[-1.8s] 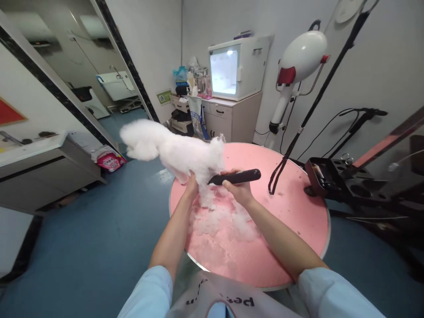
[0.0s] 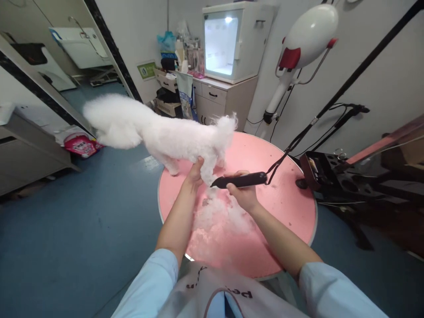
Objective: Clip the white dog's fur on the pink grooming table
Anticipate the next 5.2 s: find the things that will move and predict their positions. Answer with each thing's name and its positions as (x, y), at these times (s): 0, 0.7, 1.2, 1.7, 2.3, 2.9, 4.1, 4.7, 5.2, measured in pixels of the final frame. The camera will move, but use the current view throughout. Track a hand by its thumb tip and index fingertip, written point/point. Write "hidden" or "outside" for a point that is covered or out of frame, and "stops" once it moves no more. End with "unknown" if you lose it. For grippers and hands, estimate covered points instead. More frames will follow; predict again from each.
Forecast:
black and white electric clipper: (239, 181) (233, 177) (232, 185) (235, 187) (255, 151) (245, 150) (227, 157) (235, 132) (225, 165)
fluffy white dog: (167, 138) (166, 137) (165, 138) (166, 139) (182, 141) (192, 145) (185, 142) (188, 148) (189, 150)
left hand: (201, 151)/(209, 158) (192, 152)/(201, 166) (190, 154)/(201, 168) (202, 164)/(188, 155) (201, 135)/(201, 154) (200, 159)/(201, 172) (181, 155)/(187, 170) (166, 156)/(175, 178) (165, 163)/(173, 187)
right hand: (224, 189)/(229, 182) (226, 180)/(229, 175) (225, 185)/(229, 179) (227, 186)/(229, 186) (247, 151)/(247, 149) (232, 156)/(235, 152) (220, 164)/(222, 155) (225, 140)/(225, 138) (217, 184)/(218, 172)

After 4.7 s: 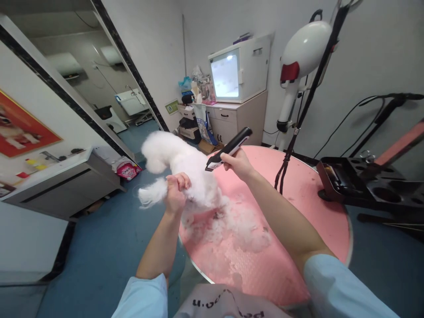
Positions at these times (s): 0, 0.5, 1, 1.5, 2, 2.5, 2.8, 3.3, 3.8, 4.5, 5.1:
black and white electric clipper: (229, 148) (223, 178) (222, 191) (220, 197) (217, 217) (228, 203) (221, 205) (219, 206) (210, 217) (225, 193) (224, 210)
fluffy white dog: (187, 166) (186, 168) (183, 167) (180, 166) (173, 166) stops
left hand: (168, 174)/(179, 191) (165, 179)/(177, 199) (172, 174)/(182, 193) (171, 164)/(185, 185) (178, 161)/(191, 180) (186, 160)/(196, 179) (188, 161)/(197, 179) (192, 161)/(198, 179) (191, 162)/(196, 182) (177, 167)/(190, 183) (177, 164)/(190, 181)
right hand: (218, 156)/(222, 155) (216, 196)/(218, 185) (209, 204)/(212, 194) (205, 208)/(207, 197) (206, 219)/(210, 205) (208, 209)/(221, 196) (203, 210)/(213, 196) (202, 215)/(213, 200) (203, 223)/(203, 211) (212, 202)/(216, 191) (210, 217)/(217, 202)

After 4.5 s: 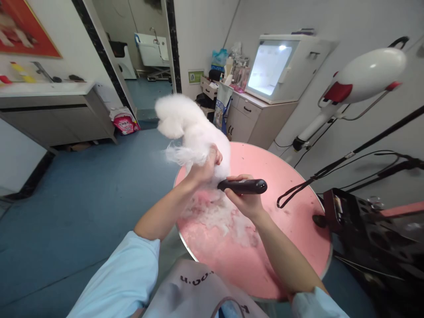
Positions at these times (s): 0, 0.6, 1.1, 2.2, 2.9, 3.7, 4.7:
black and white electric clipper: (242, 186) (232, 201) (217, 212) (258, 168) (228, 141) (248, 152) (257, 136)
fluffy white dog: (201, 140) (203, 138) (202, 138) (208, 145) (207, 167) (209, 173) (211, 174)
left hand: (213, 142)/(213, 163) (214, 138)/(214, 162) (214, 138)/(215, 162) (187, 174)/(200, 180) (148, 172)/(152, 194) (145, 185)/(152, 204) (156, 196)/(162, 216)
right hand: (225, 190)/(232, 181) (216, 202)/(228, 191) (212, 207)/(216, 198) (259, 167)/(255, 168) (231, 135)/(227, 140) (251, 149)/(244, 154) (255, 131)/(252, 139)

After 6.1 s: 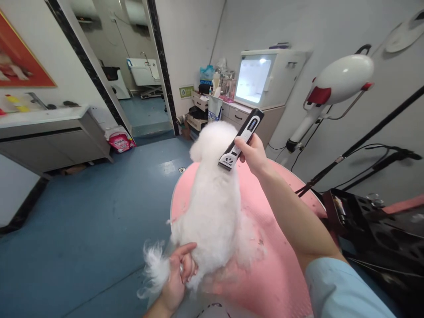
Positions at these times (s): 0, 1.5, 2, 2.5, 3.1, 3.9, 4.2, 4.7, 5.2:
black and white electric clipper: (241, 140) (238, 177) (240, 187) (231, 157) (230, 146) (238, 136) (223, 144) (213, 162) (254, 157)
left hand: (174, 254)/(195, 246) (168, 247)/(186, 239) (177, 254)/(194, 239) (180, 260)/(200, 239) (181, 261)/(201, 242) (184, 260)/(204, 243) (183, 260)/(205, 244) (186, 264)/(206, 245) (207, 199)/(213, 198)
right hand: (231, 137)/(240, 139) (238, 183)/(233, 177) (234, 182)/(237, 176) (218, 159)/(227, 154) (214, 148)/(227, 147) (221, 146)/(234, 138) (210, 153)/(222, 143) (204, 166)/(213, 162) (260, 142)/(253, 148)

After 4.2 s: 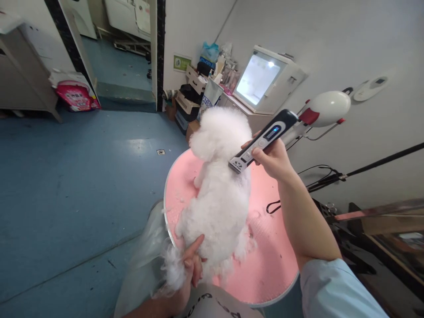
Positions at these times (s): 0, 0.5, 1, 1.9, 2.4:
black and white electric clipper: (262, 141) (239, 157) (279, 161) (245, 137) (254, 156)
fluffy white dog: (220, 194) (219, 196) (222, 193) (228, 205) (228, 213)
left hand: (187, 256)/(203, 237) (188, 259)/(204, 239) (214, 192)/(215, 191) (221, 241)/(223, 225) (221, 240)/(221, 225)
right hand: (251, 148)/(254, 139) (234, 160)/(234, 157) (296, 149)/(277, 151) (234, 138)/(241, 135) (250, 152)/(252, 150)

